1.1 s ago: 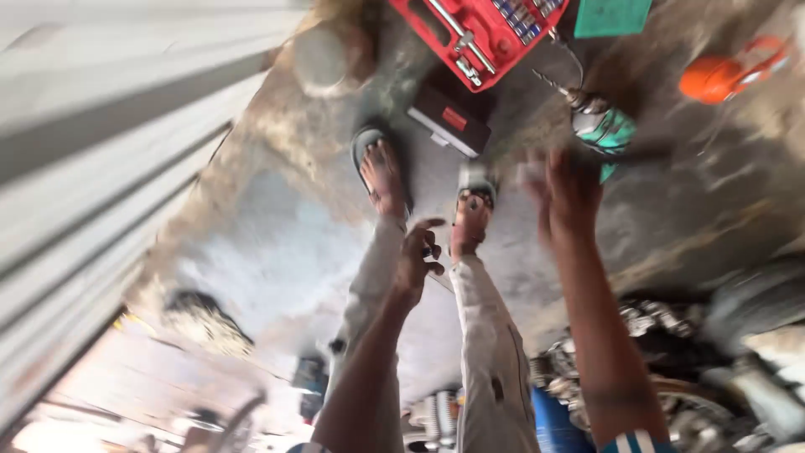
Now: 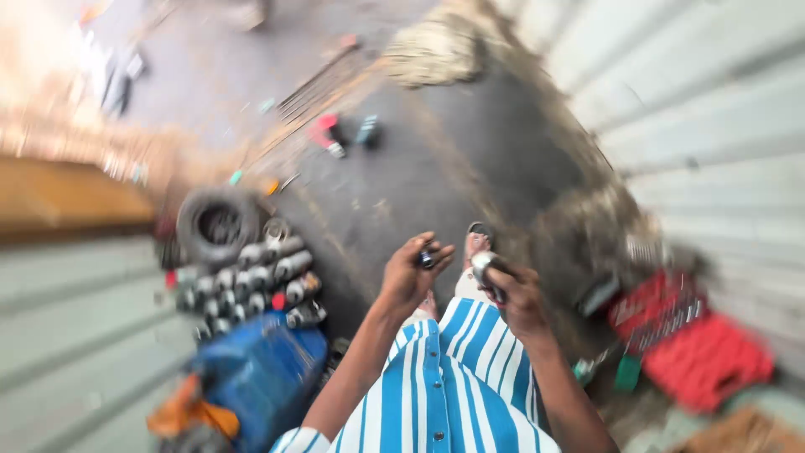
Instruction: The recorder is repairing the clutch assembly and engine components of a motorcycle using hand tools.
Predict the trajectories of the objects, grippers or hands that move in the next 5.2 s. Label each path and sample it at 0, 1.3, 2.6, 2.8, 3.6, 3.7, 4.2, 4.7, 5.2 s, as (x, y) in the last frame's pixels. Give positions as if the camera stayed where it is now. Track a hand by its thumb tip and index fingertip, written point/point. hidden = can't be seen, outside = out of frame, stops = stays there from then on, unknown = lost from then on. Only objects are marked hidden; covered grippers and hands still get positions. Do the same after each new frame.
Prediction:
ratchet wrench with black handle: (493, 277) (156, 31) outside outside outside outside outside outside outside
small chrome socket: (426, 258) (151, 50) hidden hidden hidden hidden outside hidden hidden
left hand: (419, 237)/(432, 234) (132, 36)/(150, 27) outside outside outside outside outside outside outside
right hand: (488, 272)/(475, 261) (145, 54)/(147, 40) outside outside outside outside outside outside outside

